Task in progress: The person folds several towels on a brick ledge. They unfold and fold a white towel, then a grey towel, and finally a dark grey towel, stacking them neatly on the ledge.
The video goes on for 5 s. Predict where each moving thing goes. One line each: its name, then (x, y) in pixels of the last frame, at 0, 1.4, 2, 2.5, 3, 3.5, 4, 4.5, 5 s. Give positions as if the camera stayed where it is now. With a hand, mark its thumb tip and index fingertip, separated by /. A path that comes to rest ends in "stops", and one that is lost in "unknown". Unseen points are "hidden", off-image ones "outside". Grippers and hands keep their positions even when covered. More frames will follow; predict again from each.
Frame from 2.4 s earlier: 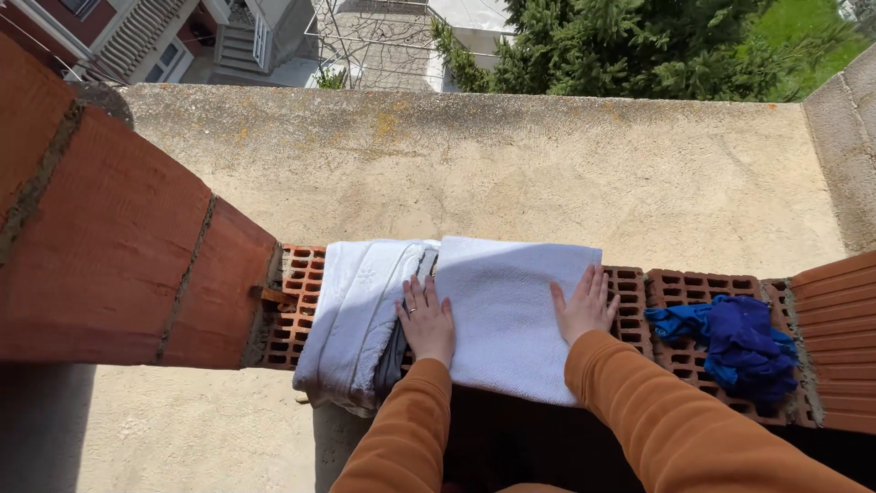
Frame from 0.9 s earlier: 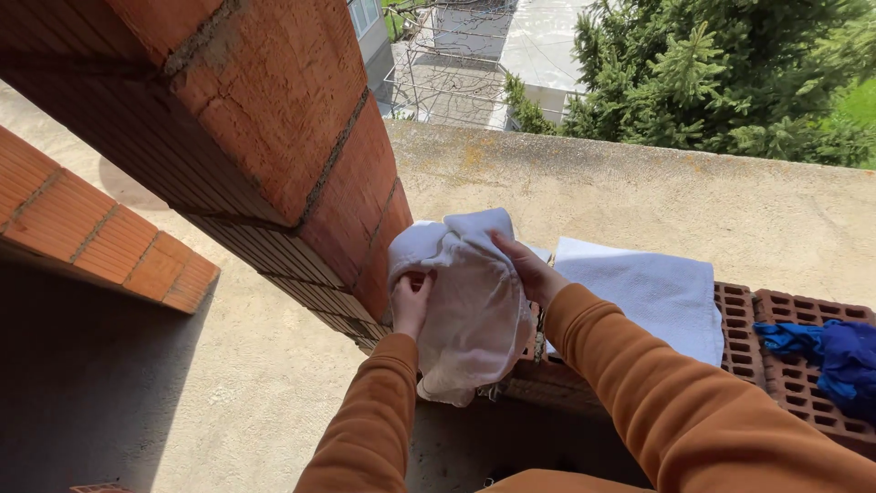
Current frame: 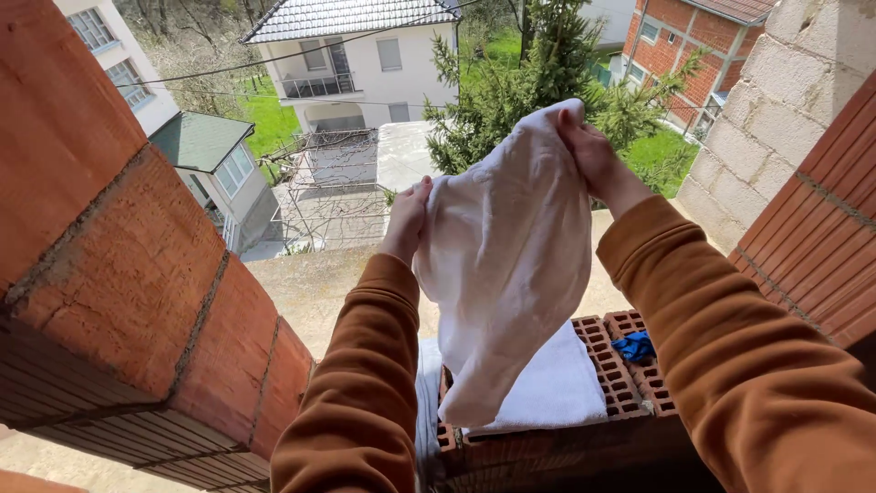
white embossed towel: (504, 253) (527, 254) (546, 299) (566, 414) (551, 392) (520, 300) (516, 333) (505, 274) (510, 264)
left hand: (430, 176)/(437, 193) (414, 216)/(406, 218) (402, 283)/(397, 277) (454, 489)/(437, 436) (433, 456)/(434, 444) (400, 273)/(412, 278) (435, 358)/(439, 357) (410, 252)/(393, 250) (437, 262)/(425, 244)
right hand: (534, 107)/(542, 132) (656, 189)/(661, 193) (715, 226)/(695, 230) (697, 391)/(696, 403) (698, 429)/(674, 398) (626, 252)/(615, 256) (605, 346)/(599, 343) (592, 242)/(607, 239) (590, 252)/(583, 223)

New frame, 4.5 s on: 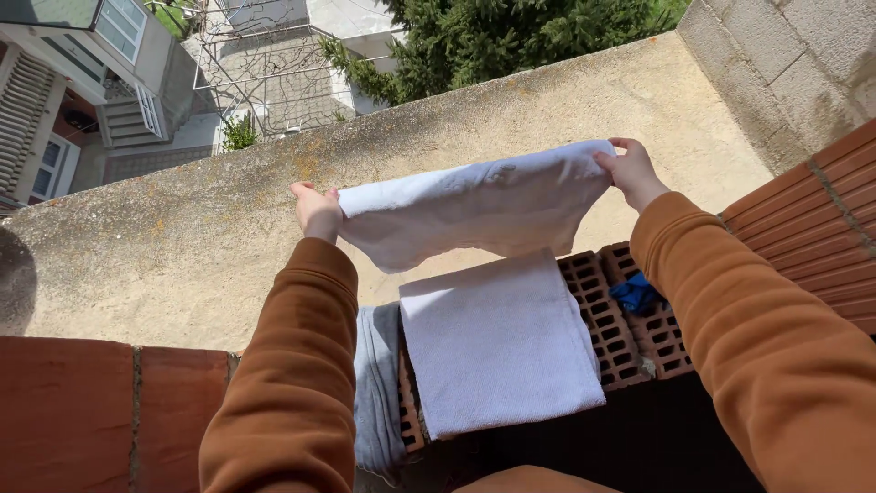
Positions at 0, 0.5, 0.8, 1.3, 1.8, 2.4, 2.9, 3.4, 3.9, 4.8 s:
white embossed towel: (472, 208) (478, 225) (480, 245) (489, 191) (525, 205) (546, 312) (495, 328) (492, 335) (503, 339) (503, 339)
left hand: (337, 189)/(312, 188) (367, 241)/(348, 199) (343, 242)/(340, 228) (288, 166)/(294, 167) (495, 212)/(493, 203) (498, 282)/(487, 281) (425, 349)/(412, 354) (431, 375)/(412, 362) (493, 359)/(475, 329) (473, 317)/(435, 297)
right hand: (593, 150)/(612, 141) (603, 207)/(591, 146) (633, 196)/(642, 200) (701, 130)/(701, 123) (556, 187)/(555, 193) (530, 263)/(500, 236) (566, 302)/(568, 303) (558, 345)/(572, 329) (497, 362)/(492, 329) (493, 312)/(514, 275)

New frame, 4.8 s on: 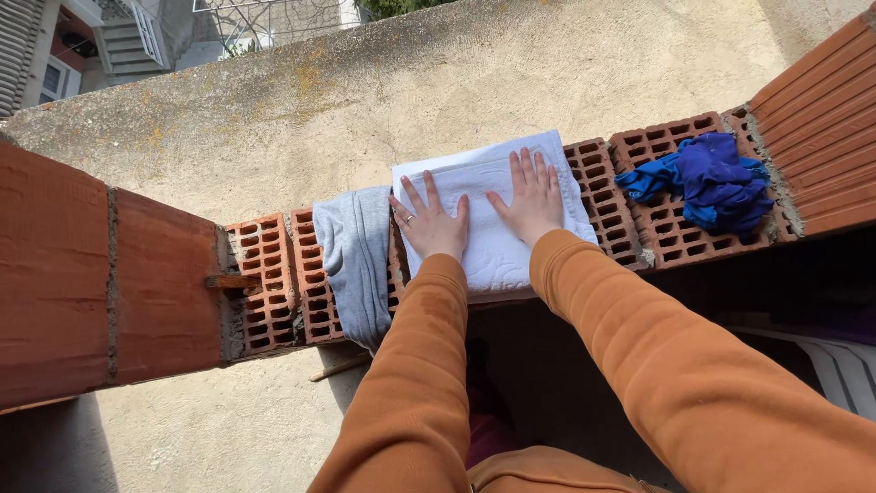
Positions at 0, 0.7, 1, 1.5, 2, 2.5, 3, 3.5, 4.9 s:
grey T-shirt: (356, 264) (356, 264) (355, 245) (339, 246) (450, 110) (479, 82) (438, 104) (438, 102) outside
left hand: (465, 196)/(426, 175) (413, 236)/(397, 219) (364, 268)/(348, 265) (318, 167)/(335, 172) (389, 155)/(422, 158) outside outside outside outside
right hand: (486, 191)/(513, 155) (526, 207)/(574, 176) (500, 200)/(529, 158) (377, 154)/(371, 200) outside outside outside outside outside

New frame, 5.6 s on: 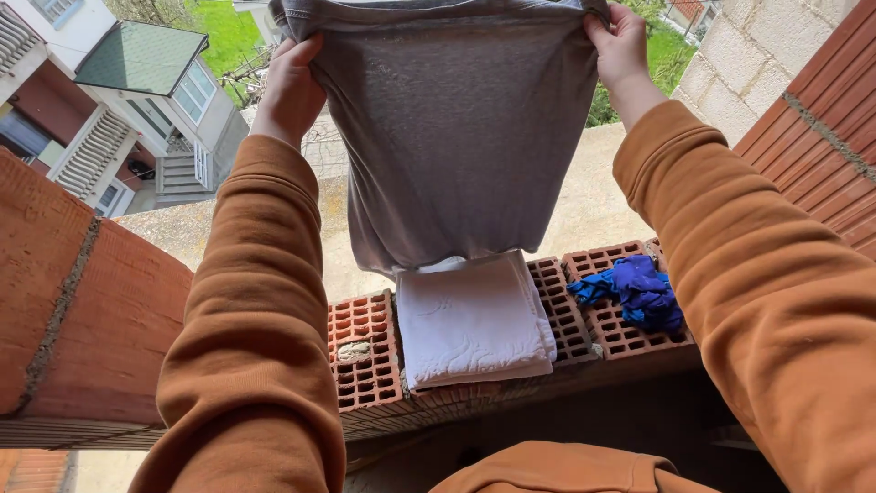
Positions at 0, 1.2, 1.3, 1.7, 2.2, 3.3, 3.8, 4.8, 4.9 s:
grey T-shirt: (454, 130) (476, 358) (472, 353) (443, 290) (455, 305) (464, 308) (461, 298) (408, 136) (410, 143)
left hand: (325, 36)/(324, 29) (336, 425)/(340, 416) (345, 424)/(353, 413) (315, 242)/(323, 246) (368, 345)/(359, 353) (365, 376)/(367, 378) (348, 358)/(346, 345) (255, 84)/(260, 84) (253, 84)/(256, 83)
right hand: (583, 15)/(581, 13) (613, 274)/(604, 282) (597, 288)/(589, 292) (538, 204)/(530, 212) (528, 278)/(536, 286) (576, 289)/(577, 292) (585, 264)/(586, 268) (559, 50)/(562, 47) (566, 47)/(565, 47)

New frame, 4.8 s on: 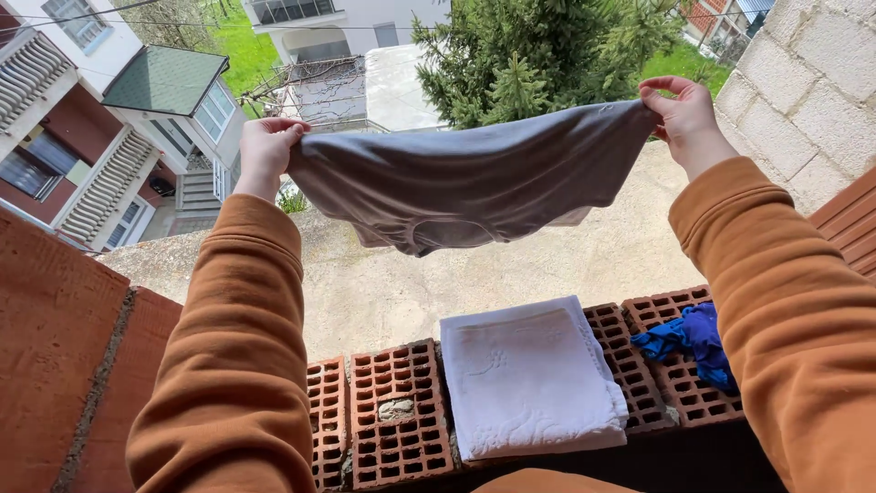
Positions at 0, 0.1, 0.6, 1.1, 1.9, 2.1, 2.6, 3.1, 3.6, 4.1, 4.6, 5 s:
grey T-shirt: (465, 181) (467, 188) (475, 166) (499, 217) (543, 199) (556, 186) (560, 233) (583, 211) (529, 211) (562, 394) (544, 386) (519, 373)
left hand: (302, 128)/(307, 127) (301, 128)/(303, 126) (266, 134)/(259, 122) (394, 143)/(378, 154) (543, 74)/(558, 89) (564, 53)/(558, 19) (565, 170)/(539, 178) (518, 309)/(497, 304) (408, 181)/(411, 174) (461, 452)/(461, 450) (457, 369)/(463, 365) (474, 400)/(465, 405)
right hand: (636, 87)/(640, 84) (644, 84)/(643, 83) (699, 84)/(713, 67) (591, 127)/(597, 132) (538, 96)/(549, 80) (563, 54)/(567, 40) (571, 99)/(567, 81) (647, 55)/(641, 41) (633, 107)/(635, 97) (682, 347)/(672, 353) (624, 321)/(609, 327) (578, 369)/(589, 380)

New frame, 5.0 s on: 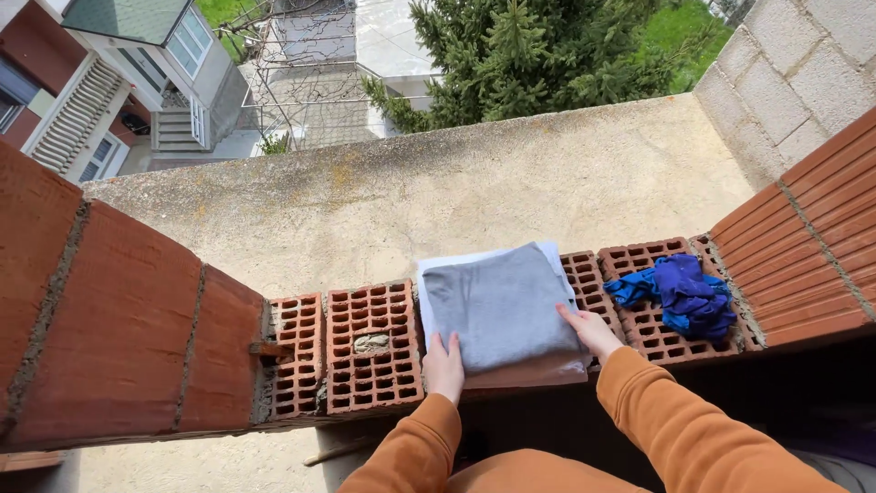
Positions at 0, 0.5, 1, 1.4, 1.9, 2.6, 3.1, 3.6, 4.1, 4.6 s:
white embossed towel: (513, 367) (513, 367) (513, 367) (513, 367) (508, 357) (461, 322) (365, 359) stops
grey T-shirt: (498, 310) (504, 291) (498, 314) (498, 314) (500, 307) (440, 273) (373, 342) stops
plain white folded towel: hidden hidden (486, 256) (486, 256) (508, 374) (470, 333) (367, 365) stops
left hand: (453, 331)/(444, 337) (442, 279)/(445, 290) (426, 326)/(426, 353) (457, 331)/(420, 353) (462, 314)/(445, 348) (396, 304)/(386, 320) (390, 394)/(397, 406) (412, 360)/(371, 349) (430, 376)/(355, 364) (411, 368)/(343, 376)
right hand: (555, 307)/(564, 320) (562, 280)/(564, 293) (566, 312)/(582, 333) (562, 301)/(573, 328) (545, 299)/(569, 322) (505, 260)/(503, 273) (408, 274)/(398, 256) (385, 346)/(357, 342) (382, 319)/(390, 275) (396, 301)/(407, 265)

